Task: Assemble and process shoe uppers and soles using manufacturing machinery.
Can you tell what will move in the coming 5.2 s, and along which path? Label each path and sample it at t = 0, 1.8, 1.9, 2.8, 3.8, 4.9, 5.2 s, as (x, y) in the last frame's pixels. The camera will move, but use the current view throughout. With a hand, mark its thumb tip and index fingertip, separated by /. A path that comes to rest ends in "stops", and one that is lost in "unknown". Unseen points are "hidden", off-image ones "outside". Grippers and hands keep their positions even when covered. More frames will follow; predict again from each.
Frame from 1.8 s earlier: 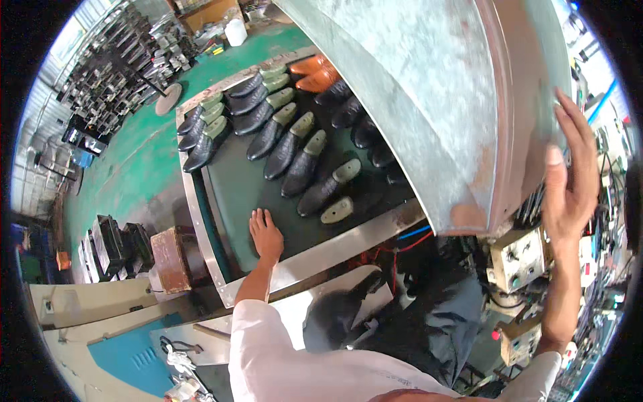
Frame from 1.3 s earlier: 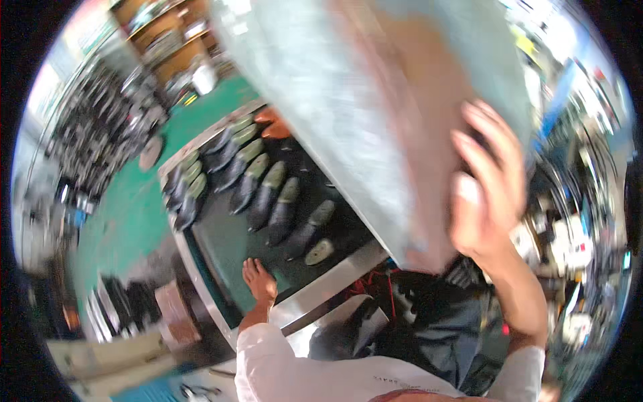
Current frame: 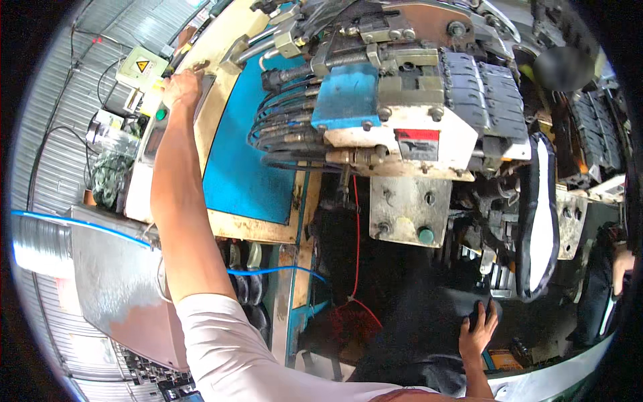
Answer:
black leather shoe on green last with white insole: (540, 216) (467, 278) (461, 284) (245, 370) (220, 351) hidden hidden
left hand: (200, 73)/(185, 78) (466, 342)/(484, 313) (450, 353)/(470, 320) (263, 372)/(244, 366) (229, 364)/(223, 350) (443, 369)/(450, 371) outside
right hand: (469, 322)/(483, 304) (481, 359)/(497, 320) (472, 361)/(488, 324) (379, 365)/(381, 354) (367, 358)/(374, 349) outside outside

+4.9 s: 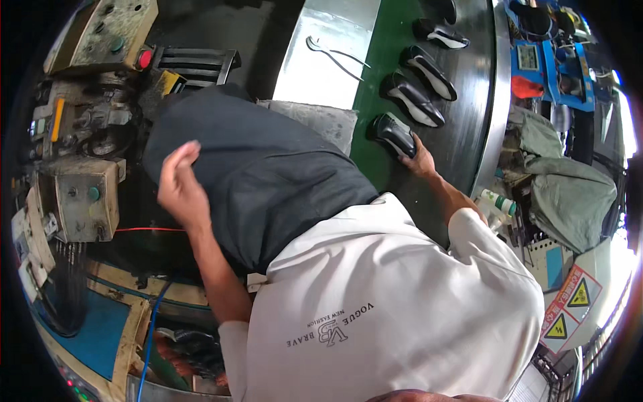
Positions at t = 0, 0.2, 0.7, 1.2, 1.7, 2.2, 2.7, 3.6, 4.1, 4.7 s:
black leather shoe on green last with white insole: (395, 135) (405, 140) (262, 117) (182, 145) (204, 155) (207, 154) (186, 153) (228, 163) (238, 160) (241, 158)
left hand: (182, 162)/(190, 150) (286, 103)/(293, 90) (216, 103)/(213, 84) (194, 200)/(134, 176) (217, 165)/(172, 139) (223, 165)/(184, 144) (109, 179)/(117, 123) (154, 135)/(173, 115) (172, 134)/(175, 110) (168, 121)/(185, 97)
right hand: (404, 159)/(416, 135) (404, 151)/(406, 148) (287, 132)/(287, 109) (224, 141)/(188, 93) (221, 151)/(192, 106) (222, 147)/(195, 107) (234, 185)/(198, 127) (167, 137)/(166, 127) (176, 121)/(176, 123) (178, 119)/(180, 118)

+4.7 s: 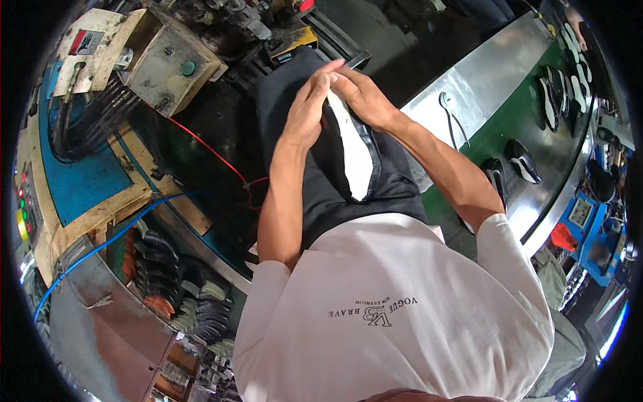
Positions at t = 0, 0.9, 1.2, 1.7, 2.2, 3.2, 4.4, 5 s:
black leather shoe on green last with white insole: (352, 146) (343, 133) (297, 69) outside outside outside hidden hidden
left hand: (324, 72)/(342, 66) (316, 76)/(326, 73) (229, 57)/(248, 40) (276, 84)/(272, 76) (264, 92)/(261, 85) (297, 35)/(291, 27) (281, 85)/(276, 76) (272, 86)/(267, 78)
right hand: (331, 78)/(324, 77) (344, 136)/(355, 94) (338, 126)/(305, 95) outside (235, 8)/outside (199, 4)/outside unknown

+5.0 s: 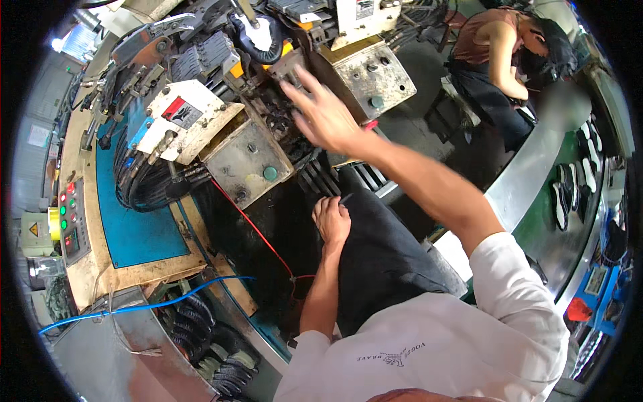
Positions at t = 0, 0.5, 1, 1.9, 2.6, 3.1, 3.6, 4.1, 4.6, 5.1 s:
black leather shoe on green last with white insole: (484, 316) (484, 316) (489, 311) (422, 275) (402, 280) (410, 268) (408, 288) (413, 297) (418, 293) (422, 288)
left hand: (341, 205)/(338, 197) (333, 196)/(331, 188) (341, 194)/(339, 186) (394, 224)/(398, 212) (399, 281)/(394, 256) (398, 269)/(398, 243) (371, 237)/(394, 229) (386, 244)/(399, 236) (398, 242)/(403, 225) (407, 228)/(414, 223)
right hand: (301, 117)/(287, 85) (494, 338)/(498, 341) (464, 323)/(486, 307) (411, 279)/(422, 233) (389, 265)/(402, 236) (390, 264)/(408, 227) (415, 245)/(400, 220) (393, 250)/(385, 236) (401, 234)/(389, 229) (408, 227)/(395, 221)

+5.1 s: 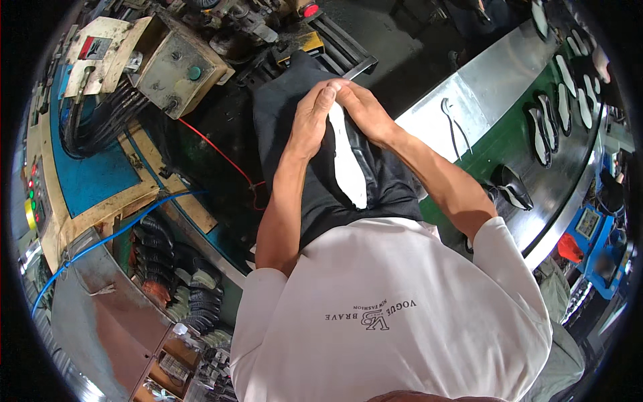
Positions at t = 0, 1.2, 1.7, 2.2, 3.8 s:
black leather shoe on green last with white insole: hidden outside outside (217, 123) (261, 126)
black leather shoe on green last with white insole: (351, 156) (313, 111) outside outside outside
left hand: (329, 84)/(345, 82) (269, 79)/(283, 76) outside (201, 137)/(207, 118) (252, 133)/(242, 130)
right hand: (333, 85)/(322, 85) (350, 156)/(318, 130) (298, 4)/outside outside outside

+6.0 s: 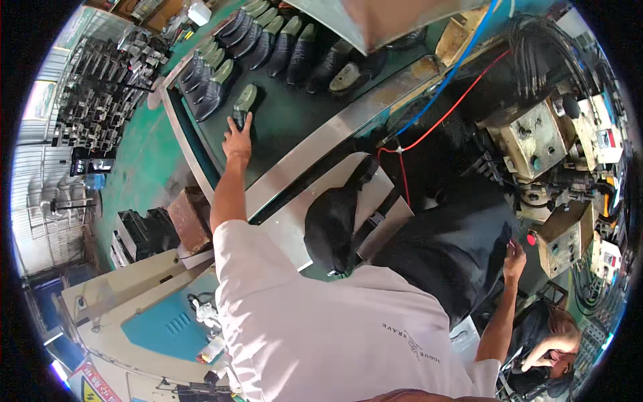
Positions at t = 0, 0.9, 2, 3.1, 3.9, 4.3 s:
black leather shoe on green last with white insole: hidden hidden (357, 353) (513, 287) (524, 293) (504, 303)
left hand: (242, 142)/(251, 114) (251, 134)/(246, 123) (494, 302)/(492, 308) (511, 307)/(541, 294) (554, 280)/(551, 285) (537, 277)/(529, 289)
right hand: (513, 244)/(514, 237) (503, 281)/(504, 275) (355, 349)/(349, 362) (488, 283)/(519, 286) (496, 295)/(518, 292) (534, 303)/(534, 284)

